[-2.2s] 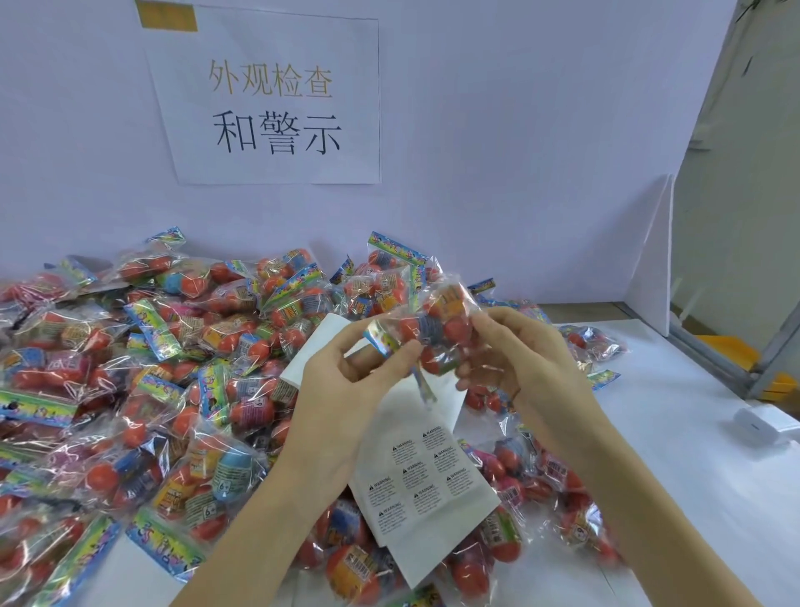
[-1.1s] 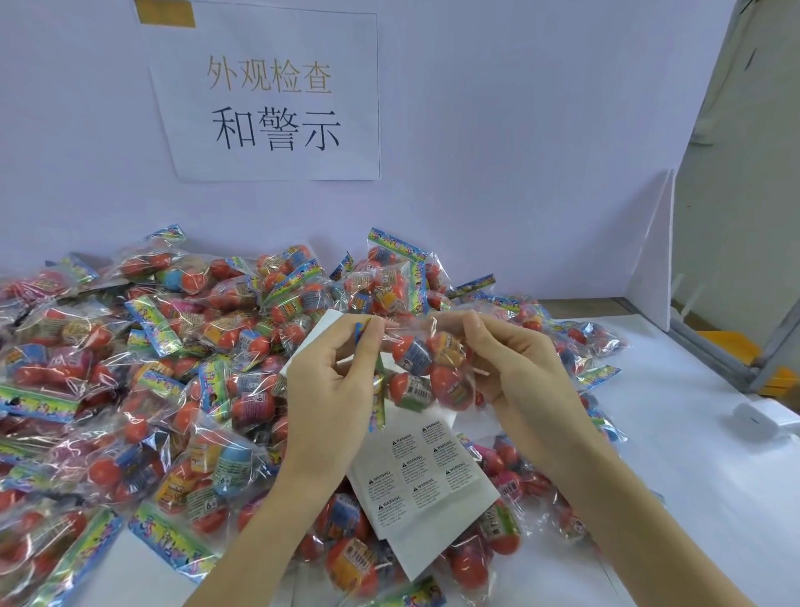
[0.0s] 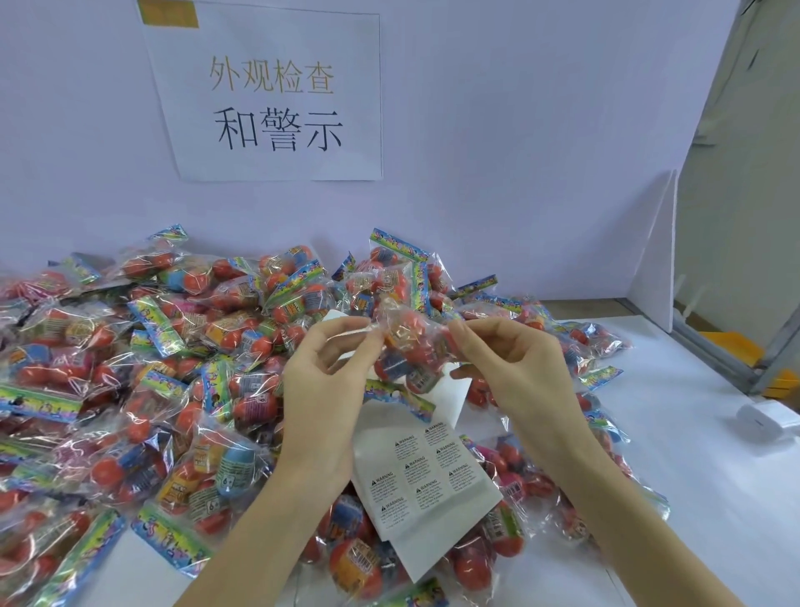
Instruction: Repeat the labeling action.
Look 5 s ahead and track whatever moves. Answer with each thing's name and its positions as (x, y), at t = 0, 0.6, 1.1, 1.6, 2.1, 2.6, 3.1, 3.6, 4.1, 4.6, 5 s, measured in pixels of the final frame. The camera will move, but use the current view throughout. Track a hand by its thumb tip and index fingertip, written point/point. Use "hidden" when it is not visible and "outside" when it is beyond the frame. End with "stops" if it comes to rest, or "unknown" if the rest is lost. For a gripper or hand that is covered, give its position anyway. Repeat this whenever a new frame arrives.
clear bag of red toy eggs: (408, 355) (418, 370) (439, 375) (396, 349) (424, 370) (411, 372) (411, 369) (395, 339) (455, 338) (440, 332) (437, 325)
left hand: (384, 327)/(377, 323) (386, 326)/(386, 330) (395, 320)/(404, 339) (349, 307)/(355, 325) (400, 329)/(402, 327) (376, 310)/(385, 337) (397, 329)/(401, 341) (363, 314)/(370, 313) (425, 337)/(414, 310) (384, 331)/(395, 329) (396, 335)/(399, 339)
right hand: (456, 329)/(445, 336) (473, 312)/(462, 338) (482, 313)/(469, 330) (431, 347)/(419, 338) (437, 356)/(431, 333) (463, 325)/(446, 332) (469, 320)/(432, 337) (454, 332)/(445, 369) (459, 328)/(428, 332) (465, 322)/(435, 321) (445, 331)/(452, 304)

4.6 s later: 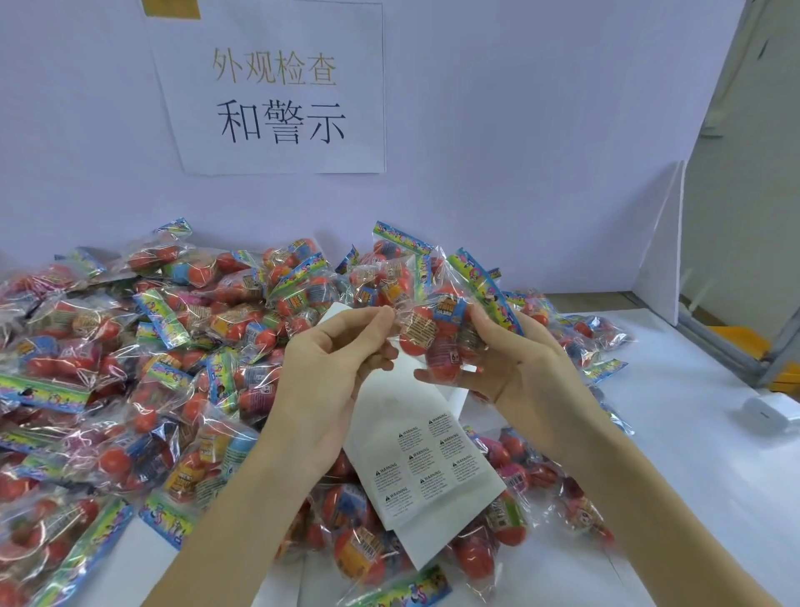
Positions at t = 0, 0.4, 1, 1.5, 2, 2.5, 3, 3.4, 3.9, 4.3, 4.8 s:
clear bag of red toy eggs: (444, 323) (440, 316) (364, 315) (380, 311) (403, 323) (397, 319) (400, 320) (403, 321) (400, 322) (397, 318) (395, 318)
sheet of warning stickers: (411, 438) (411, 438) (411, 438) (407, 437) (420, 414) (417, 416) (417, 420) (416, 420) (414, 421) (416, 419) (409, 421)
small white warning sticker: (440, 426) (440, 426) hidden hidden (442, 396) (439, 399) (439, 403) (439, 405) (437, 404) stops
small white warning sticker: (410, 438) (410, 438) (410, 438) (410, 437) (420, 415) (418, 417) (417, 420) (416, 422) (414, 422) (418, 418) (409, 420)
left hand: (387, 321)/(398, 320) (400, 325)/(402, 331) (354, 309)/(345, 270) (378, 325)/(408, 316) (419, 373)/(436, 356) (417, 371)/(423, 369) (415, 372)/(423, 373) (416, 373)/(424, 374) (417, 372)/(421, 373) (413, 368)/(419, 370) (410, 367)/(417, 369)
right hand: (469, 313)/(439, 313) (449, 321)/(456, 295) (415, 440)/(414, 383) (426, 443)/(424, 384) (435, 389)/(437, 375) (432, 391)/(431, 376) (431, 393)/(437, 386) (430, 395)/(437, 388) (429, 394)/(433, 381) (432, 392)/(436, 388) (437, 396)/(434, 389)

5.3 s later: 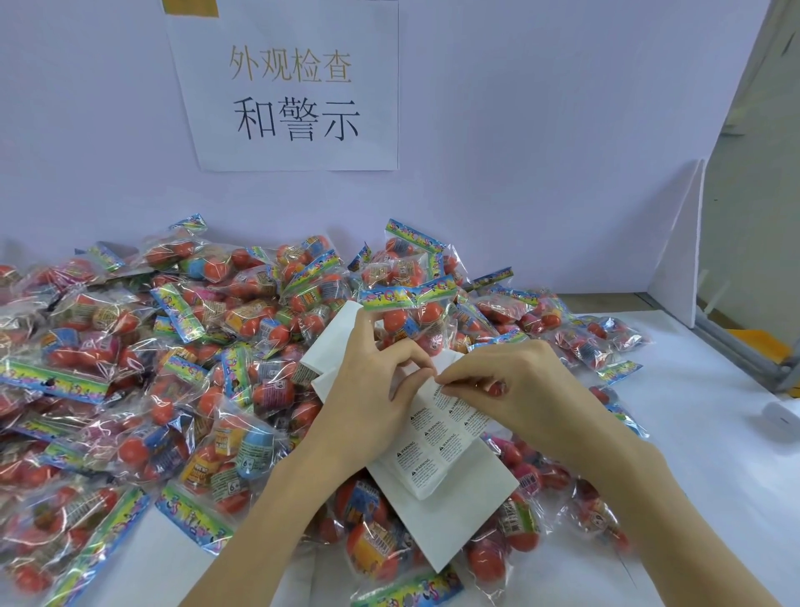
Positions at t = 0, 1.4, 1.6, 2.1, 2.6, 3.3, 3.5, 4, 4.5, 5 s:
clear bag of red toy eggs: (410, 317) (423, 326) (422, 326) (418, 310) (421, 310) (419, 310) (416, 314) (420, 306) (417, 310) (720, 189)
sheet of warning stickers: (421, 422) (423, 433) (423, 434) (422, 443) stops
small white warning sticker: (445, 399) (448, 416) (450, 413) (487, 314) (452, 336) (443, 330) (450, 337) (445, 333) (441, 336) hidden
small white warning sticker: (422, 419) (422, 430) (422, 430) (422, 441) stops
left hand: (424, 365)/(431, 369) (428, 381)/(432, 380) (425, 376)/(433, 375) (422, 339)/(428, 281) (433, 332)/(435, 285) (427, 332)/(426, 284) (440, 335)/(433, 283) (431, 327)/(435, 279) (437, 327)/(384, 231) (365, 281)/(352, 262)
right hand: (448, 389)/(444, 383) (452, 406)/(456, 405) (444, 406)/(449, 409) (501, 305)/(474, 310) (466, 321)/(456, 328) (469, 325)/(465, 311) (465, 314)/(441, 325) (459, 322)/(435, 316) (454, 325)/(441, 344) (663, 233)/(600, 224)

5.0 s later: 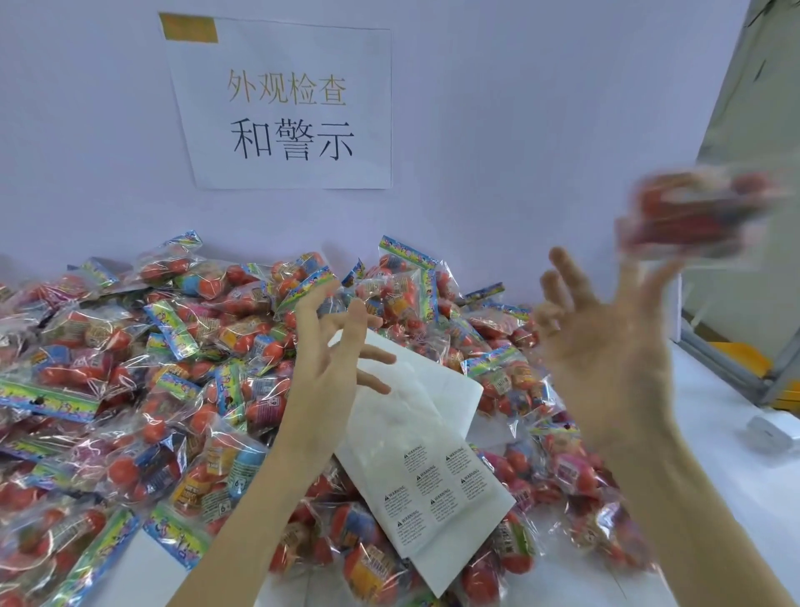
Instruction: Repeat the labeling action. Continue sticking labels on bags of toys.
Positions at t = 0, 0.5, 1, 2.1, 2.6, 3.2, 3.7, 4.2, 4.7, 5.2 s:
clear bag of red toy eggs: (506, 379) (506, 379) (501, 340) (420, 361) (427, 359) (431, 374) (399, 336) (426, 313) (446, 317) (428, 347)
left hand: (359, 300)/(346, 280) (394, 338)/(407, 349) (410, 358)/(416, 363) (404, 330)/(380, 349) (396, 328)/(372, 343) (405, 326)/(390, 349) (368, 311)/(377, 306) (406, 331)/(398, 308) (397, 340)/(409, 315) (405, 343)/(388, 295)
right hand: (643, 256)/(585, 245) (510, 359)/(508, 343) (475, 359)/(501, 309) (466, 334)/(441, 336) (489, 317)/(452, 313) (482, 318)/(440, 335) (442, 359)/(434, 369) (472, 336)/(459, 350) (492, 344)/(480, 338) (460, 341)/(453, 307)

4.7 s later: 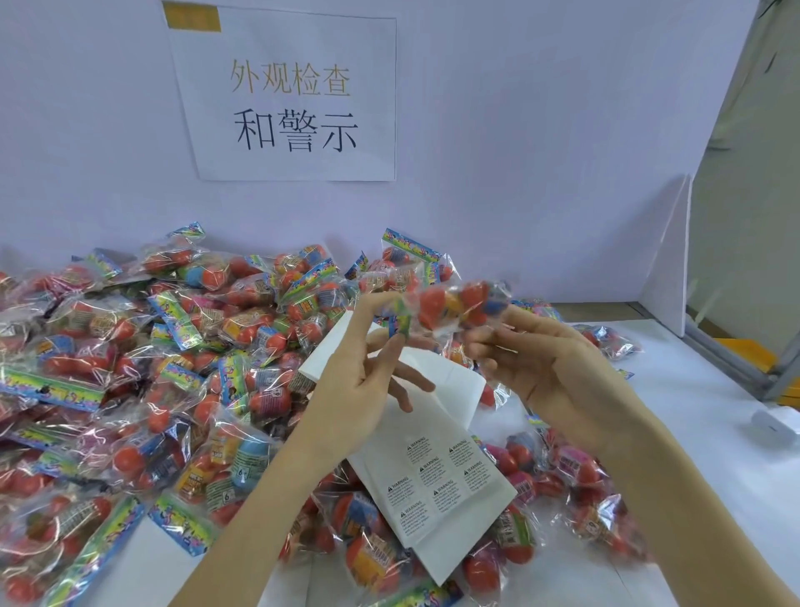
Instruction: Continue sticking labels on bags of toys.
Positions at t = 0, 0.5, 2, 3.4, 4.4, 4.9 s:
clear bag of red toy eggs: (450, 308) (431, 338) (390, 342) (428, 403) (384, 322) (362, 308)
sheet of warning stickers: (419, 451) (419, 451) (419, 451) (419, 451) (419, 451) (407, 435)
small white warning sticker: (419, 449) (419, 449) (419, 449) (419, 449) (419, 449) (410, 423)
left hand: (400, 332)/(412, 307) (408, 334)/(392, 286) (334, 293)/(349, 304) (416, 342)/(416, 343) (392, 312)/(398, 328) (359, 310)/(374, 288)
right hand: (495, 336)/(483, 330) (464, 333)/(457, 299) (428, 392)/(426, 344) (479, 360)/(443, 311) (455, 341)/(438, 372) (411, 447)/(393, 387)

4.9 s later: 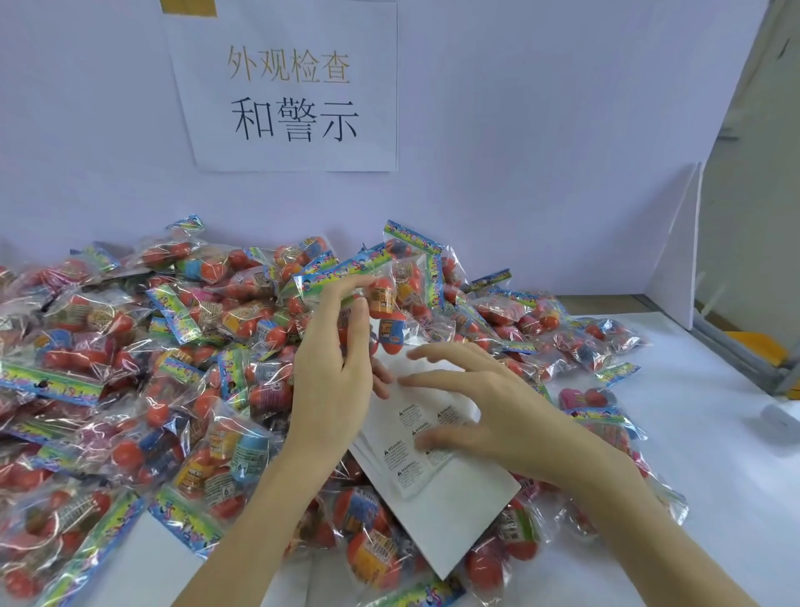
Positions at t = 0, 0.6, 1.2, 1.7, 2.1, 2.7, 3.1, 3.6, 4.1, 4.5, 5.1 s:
clear bag of red toy eggs: (362, 300) (364, 324) (367, 342) (372, 342) (373, 343) (373, 341) (393, 329) (427, 332) (434, 342) (428, 337) (428, 302)
sheet of warning stickers: (408, 432) (401, 427) (405, 434) (408, 435) (411, 435) (410, 440) (416, 445) stops
small white warning sticker: (411, 418) (409, 420) (403, 419) (411, 436) (411, 429) (409, 434) (434, 366) (462, 373) (453, 387) (449, 375) (463, 340)
left hand: (359, 303)/(374, 280) (378, 320)/(378, 297) (378, 325)/(380, 305) (379, 328)/(387, 315) (379, 329)/(386, 314) (378, 329)/(385, 315) (388, 326)/(401, 306) (437, 356)/(441, 308) (432, 368)/(457, 322) (444, 368)/(450, 313) (440, 338)/(409, 251)
right hand: (413, 442)/(394, 382) (414, 393)/(412, 393) (411, 400)/(402, 398) (414, 419)/(419, 415) (418, 415)/(409, 407) (421, 428)/(420, 423) (452, 371)/(455, 375) (467, 370)/(478, 377) (458, 383)/(468, 391) (455, 375)/(468, 365) (448, 335)/(444, 343)

